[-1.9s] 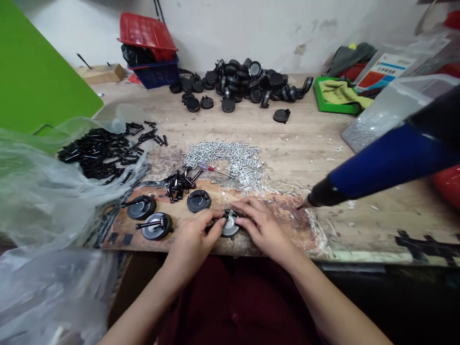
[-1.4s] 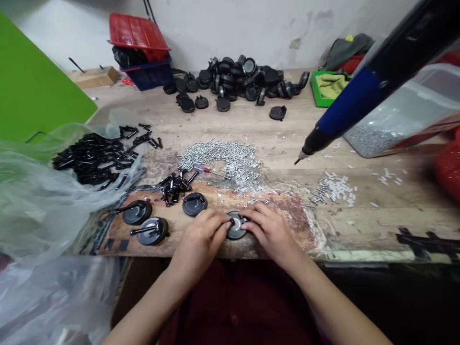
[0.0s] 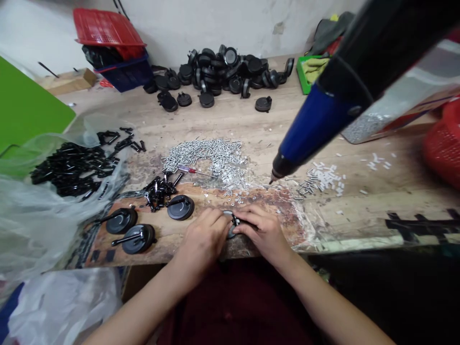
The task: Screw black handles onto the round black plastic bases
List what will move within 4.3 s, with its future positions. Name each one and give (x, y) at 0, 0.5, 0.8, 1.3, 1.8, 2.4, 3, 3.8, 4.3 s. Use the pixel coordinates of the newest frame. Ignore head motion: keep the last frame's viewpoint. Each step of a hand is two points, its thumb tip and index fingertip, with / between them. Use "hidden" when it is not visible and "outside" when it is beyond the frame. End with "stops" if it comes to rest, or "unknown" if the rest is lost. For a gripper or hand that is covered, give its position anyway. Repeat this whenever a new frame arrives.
round black plastic base: (230, 224) (229, 225) (228, 221) (230, 237) (231, 247) (220, 229) (223, 194) (220, 193) (213, 203)
black handle: hidden hidden hidden hidden hidden hidden (227, 195) (225, 202) (216, 213)
left hand: (229, 227)/(233, 226) (224, 232)/(232, 223) (227, 234)/(235, 230) (224, 229)/(228, 227) (218, 238)/(224, 238) (209, 227)/(215, 219) (204, 168)/(208, 169) (209, 172)/(210, 174) (205, 196)/(208, 195)
right hand: (234, 227)/(230, 215) (234, 226)/(230, 216) (234, 225)/(229, 216) (219, 265)/(230, 214) (216, 272)/(216, 225) (214, 246)/(222, 207) (231, 197)/(231, 179) (230, 197)/(226, 177) (225, 201)/(212, 182)

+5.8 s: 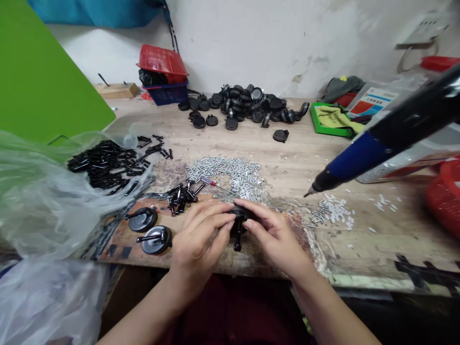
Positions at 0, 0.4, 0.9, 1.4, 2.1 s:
round black plastic base: (239, 222) (236, 223) (203, 203) (198, 207) (213, 217)
black handle: (238, 236) (245, 228) (198, 190) (191, 195) (205, 202)
left hand: (229, 224)/(236, 219) (242, 237)/(242, 206) (213, 203)/(213, 196) (203, 207)/(208, 198) (227, 220)/(220, 201)
right hand: (245, 220)/(234, 201) (243, 219)/(239, 200) (226, 175)/(222, 177) (221, 170)/(216, 172) (223, 204)/(222, 203)

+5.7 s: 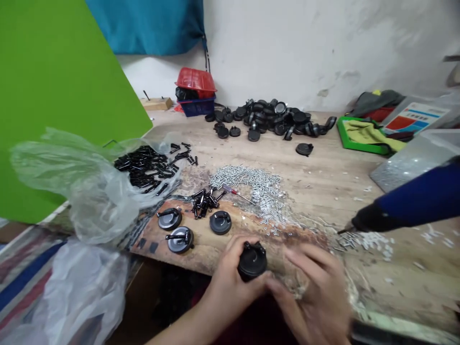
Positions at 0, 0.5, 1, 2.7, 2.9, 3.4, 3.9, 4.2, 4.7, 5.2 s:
round black plastic base: (252, 262) (185, 268) hidden hidden hidden hidden hidden hidden hidden hidden
black handle: (252, 248) (180, 255) hidden hidden hidden hidden hidden hidden hidden hidden
bunch of round black bases: hidden hidden hidden hidden hidden (262, 114) (258, 118) (252, 128) (243, 143) (240, 145)
left hand: (267, 274)/(260, 246) (195, 277)/(192, 249) (155, 223)/(159, 210) (188, 216)/(190, 218) (220, 165)/(217, 170) (223, 124)/(221, 120) (239, 109)/(234, 112) (247, 116)/(242, 120) (239, 130)/(236, 131) (229, 142)/(228, 141)
right hand: (269, 270)/(273, 251) (221, 242)/(218, 230) (184, 243)/(179, 239) (208, 181)/(204, 184) (243, 147)/(241, 147) (292, 110)/(299, 111) (274, 111)/(281, 112) (257, 117)/(260, 117) (249, 132)/(256, 129) (252, 143)/(254, 144)

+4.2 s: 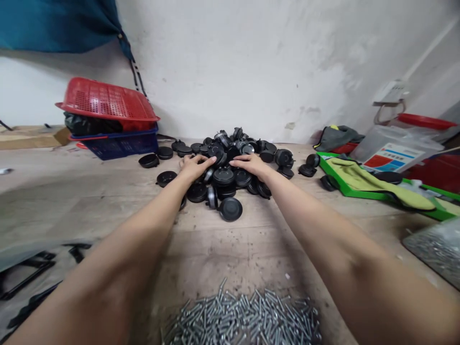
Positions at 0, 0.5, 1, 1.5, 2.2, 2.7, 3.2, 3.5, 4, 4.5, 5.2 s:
bunch of round black bases: (224, 175) (216, 210) (216, 231) (220, 224) stops
left hand: (214, 160)/(207, 162) (205, 192)/(199, 190) (188, 241)/(186, 229) (209, 320)/(192, 283) unknown
right hand: (230, 162)/(234, 159) (226, 197)/(235, 184) (245, 245)/(246, 236) (245, 312)/(245, 275) unknown

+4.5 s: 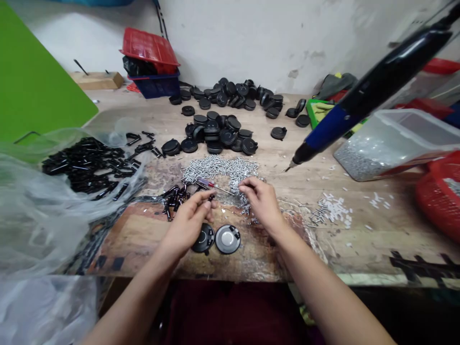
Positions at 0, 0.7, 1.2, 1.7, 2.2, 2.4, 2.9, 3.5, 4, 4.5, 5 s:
round black plastic base: (228, 239) (228, 239) (228, 239) (228, 241) (233, 241) (233, 241) (231, 240) (232, 238) (237, 249) (236, 254) (236, 232)
black handle: (209, 197) (224, 208) (225, 218) (212, 227) hidden hidden hidden hidden hidden hidden (229, 228)
left hand: (214, 202)/(215, 194) (226, 217)/(226, 205) (229, 224)/(232, 211) (222, 229)/(224, 227) (231, 241)/(234, 236) (234, 243)/(237, 238) (227, 244)/(230, 237) (230, 245)/(234, 243) (226, 249)/(231, 237) (224, 249)/(229, 241) (227, 236)/(230, 231)
right hand: (241, 188)/(237, 190) (237, 208)/(239, 202) (237, 213)/(233, 211) (241, 226)/(233, 221) (240, 239)/(231, 230) (238, 239)/(231, 231) (238, 239)/(231, 232) (237, 233)/(233, 234) (224, 271)/(231, 229) (225, 276)/(225, 234) (237, 237)/(233, 219)

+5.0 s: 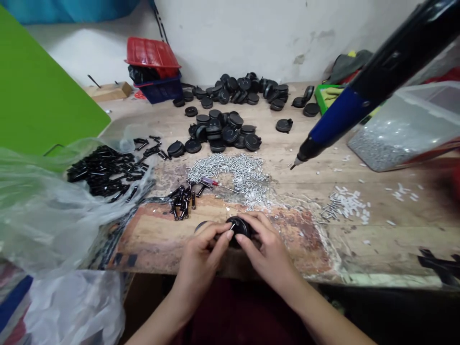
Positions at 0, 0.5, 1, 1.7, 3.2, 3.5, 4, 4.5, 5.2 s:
round black plastic base: (239, 230) (246, 223) (246, 220) (251, 220) (250, 234) (243, 231) (186, 224) (193, 216) (200, 223)
black handle: (231, 226) (245, 230) (246, 227) (255, 230) (254, 243) (248, 234) (184, 210) (191, 203) (198, 208)
left hand: (229, 234)/(233, 229) (223, 177)/(225, 179) (232, 182)/(232, 185) (242, 213)/(247, 212) (237, 241)/(251, 227) (256, 267)/(246, 220) (202, 226)/(196, 207) (203, 216)/(205, 205) (213, 222)/(213, 207)
right hand: (240, 235)/(236, 217) (252, 224)/(249, 209) (252, 223)/(249, 207) (257, 222)/(256, 204) (252, 233)/(251, 215) (248, 230)/(248, 214) (203, 215)/(203, 215) unknown

